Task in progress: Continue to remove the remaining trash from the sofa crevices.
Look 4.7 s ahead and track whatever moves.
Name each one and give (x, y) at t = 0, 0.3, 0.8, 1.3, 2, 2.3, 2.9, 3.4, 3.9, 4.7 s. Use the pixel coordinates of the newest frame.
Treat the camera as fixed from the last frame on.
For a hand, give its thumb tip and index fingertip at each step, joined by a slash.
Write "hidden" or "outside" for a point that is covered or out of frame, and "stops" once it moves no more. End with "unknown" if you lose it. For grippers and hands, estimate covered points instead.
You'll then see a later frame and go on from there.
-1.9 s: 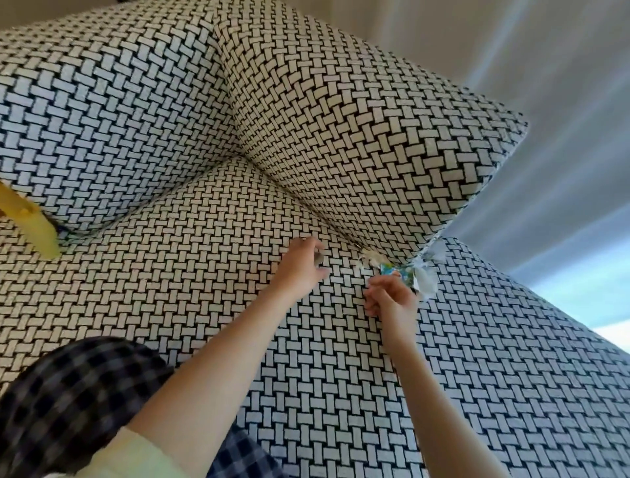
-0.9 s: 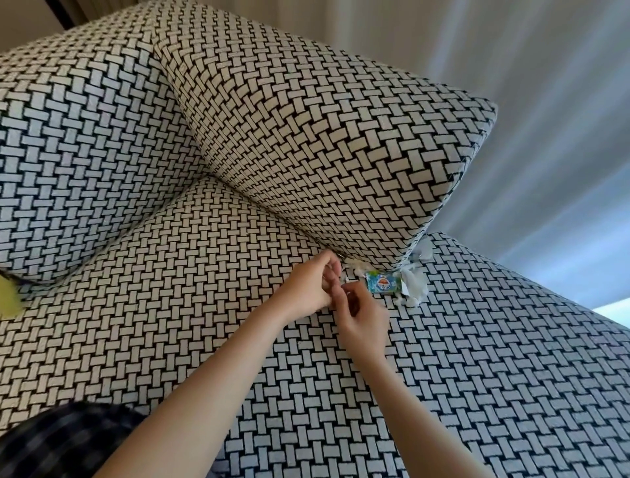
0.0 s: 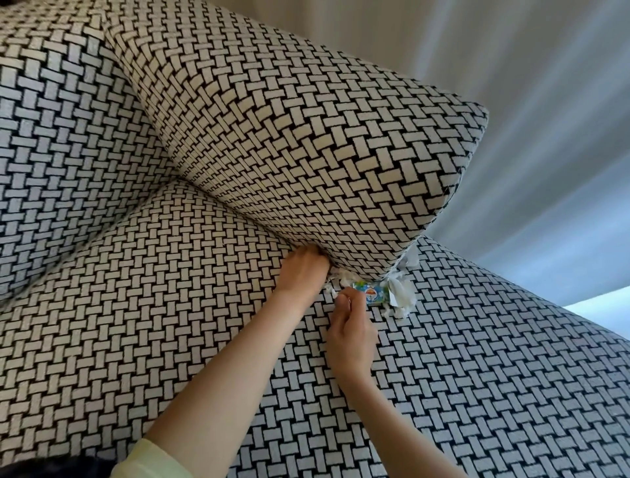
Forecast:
silver coins: hidden hidden hidden (327, 297) (352, 311) (379, 310) (373, 316) stops
left hand: (321, 260)/(320, 253) (332, 262)/(324, 256) (323, 260)/(332, 259) (324, 291)/(326, 282) (350, 289)/(366, 292) (381, 306)/(393, 290) (373, 305)/(390, 298) (369, 294)/(390, 295) stops
right hand: (343, 296)/(339, 296) (344, 292)/(340, 287) (347, 294)/(343, 283) (341, 294)/(340, 283) (402, 286)/(402, 287) (389, 290)/(394, 273) (407, 290)/(399, 283) (404, 279)/(405, 265) (407, 272)/(419, 269) (400, 261)/(405, 255)

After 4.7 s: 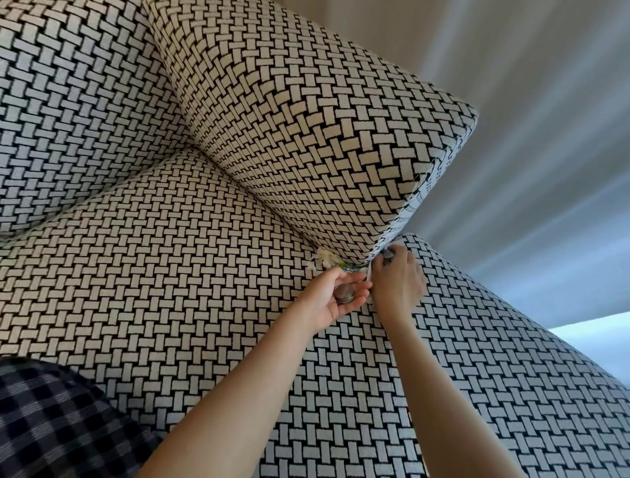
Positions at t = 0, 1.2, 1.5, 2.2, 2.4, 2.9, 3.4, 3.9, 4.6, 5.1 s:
silver coins: (345, 293) (104, 267) outside hidden hidden hidden hidden hidden hidden hidden
left hand: (347, 276)/(366, 279) (94, 241)/(105, 237) outside outside outside outside outside (203, 187)/(221, 189) (247, 220)/(262, 195) (248, 216)/(261, 190)
right hand: (384, 252)/(391, 248) (99, 268)/(90, 239) outside outside outside outside outside (251, 214)/(250, 196) (249, 216)/(251, 210) (256, 220)/(282, 213)

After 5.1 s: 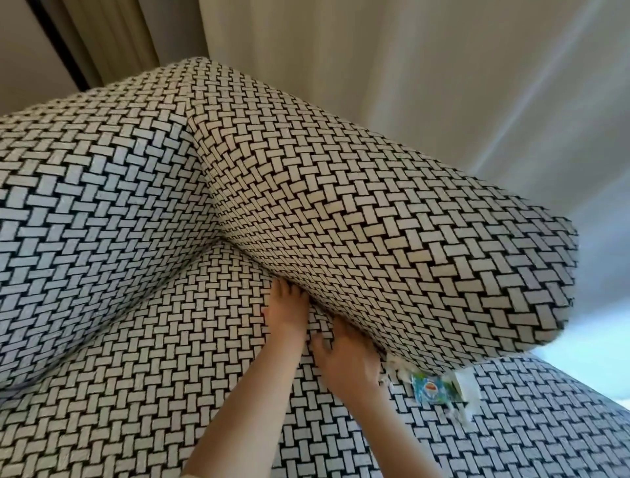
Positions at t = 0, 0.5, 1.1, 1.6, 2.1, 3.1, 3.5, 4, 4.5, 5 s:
blue wrapper with crumpled tissue scraps: (437, 387) (437, 387) (437, 387) (462, 387) (442, 376) (429, 371) (439, 388) (444, 410) (409, 402) (376, 420)
left hand: (293, 314)/(302, 281) (325, 324)/(331, 295) (350, 372)/(360, 322) (403, 420)/(401, 361) (417, 411)/(430, 368) (429, 396)/(403, 357) (424, 388)/(417, 367) (414, 385)/(423, 378) (395, 375)/(443, 398) (388, 379)/(384, 385)
right hand: (315, 329)/(334, 310) (328, 349)/(339, 315) (360, 367)/(368, 332) (406, 418)/(404, 385) (434, 379)/(460, 354) (424, 364)/(442, 347) (435, 387)/(442, 370) (442, 411)/(443, 406) (407, 410)/(393, 376) (428, 384)/(424, 375)

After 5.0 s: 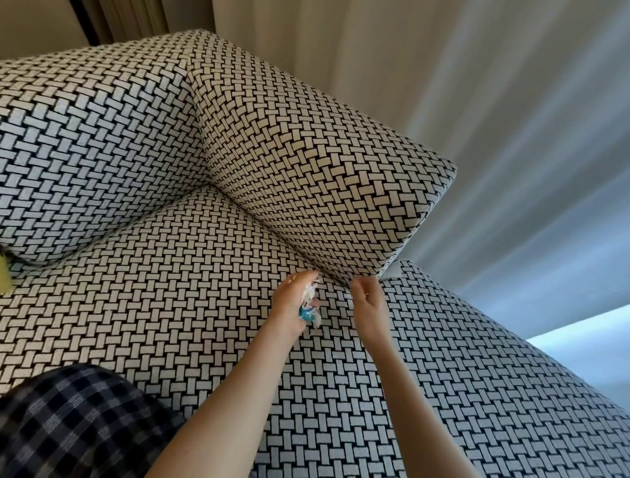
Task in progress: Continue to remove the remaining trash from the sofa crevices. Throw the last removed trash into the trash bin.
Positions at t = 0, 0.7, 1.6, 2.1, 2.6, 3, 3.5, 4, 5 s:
blue wrapper with crumpled tissue scraps: (309, 306) (276, 316) outside outside outside outside outside stops
left hand: (320, 274)/(316, 279) (284, 289)/(284, 293) outside outside outside outside outside outside (169, 239)/(172, 228)
right hand: (348, 281)/(349, 279) (318, 319)/(305, 317) outside outside outside outside outside outside (197, 225)/(182, 212)

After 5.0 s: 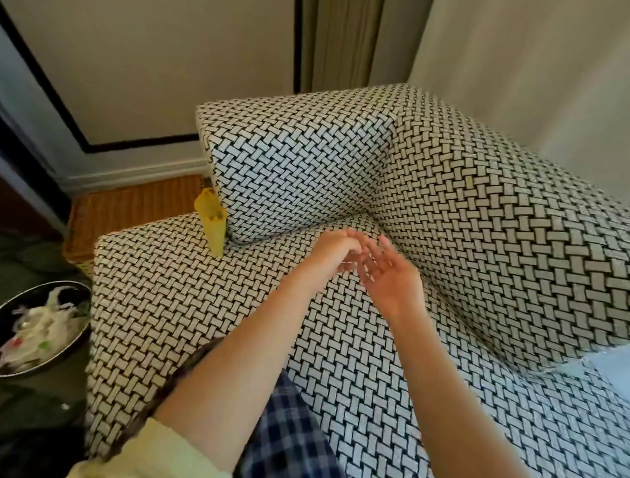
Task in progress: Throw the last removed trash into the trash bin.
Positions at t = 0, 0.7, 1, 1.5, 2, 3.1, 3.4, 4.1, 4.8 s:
small white paper scrap: (571, 369) (571, 369) (571, 369) (571, 369) (571, 369) hidden hidden (493, 363) (427, 357)
left hand: (361, 255)/(369, 246) (457, 315)/(457, 305) (456, 312)/(451, 298) (457, 318)/(458, 294) (444, 325)/(468, 306) (466, 371)/(488, 338) (470, 371)/(492, 337) (539, 380)/(554, 382) (458, 347)/(464, 349)
right hand: (384, 249)/(375, 235) (457, 318)/(450, 330) (454, 313)/(445, 316) (445, 328)/(446, 319) (481, 355)/(481, 348) (538, 362)/(550, 346) (537, 367)/(532, 350) (569, 378)/(535, 368) (517, 370)/(527, 342)

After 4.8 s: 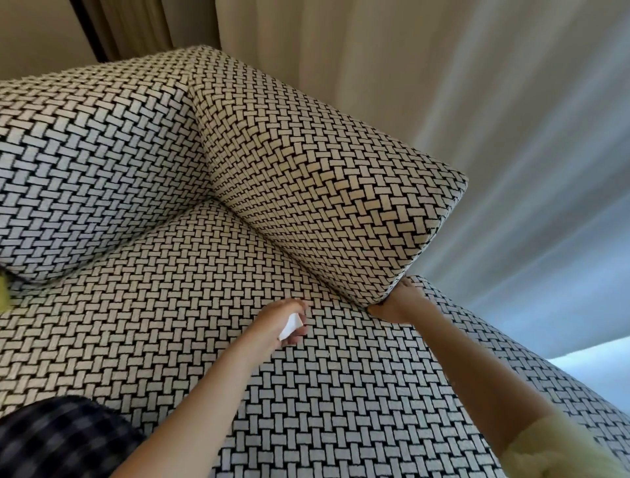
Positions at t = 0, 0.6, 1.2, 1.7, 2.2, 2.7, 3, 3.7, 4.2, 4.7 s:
small white paper scrap: (290, 326) (292, 323) (287, 326) (283, 329) (281, 335) (78, 300) outside outside hidden hidden
left hand: (304, 310)/(308, 310) (305, 333)/(308, 333) (313, 341)/(318, 339) (301, 332)/(296, 340) (294, 341)/(289, 347) (82, 302)/(99, 309) outside outside outside outside
right hand: (364, 306)/(372, 277) (359, 327)/(361, 310) (346, 331)/(343, 329) (327, 326)/(320, 323) (334, 354)/(320, 353) (82, 323)/(75, 324) outside outside outside outside

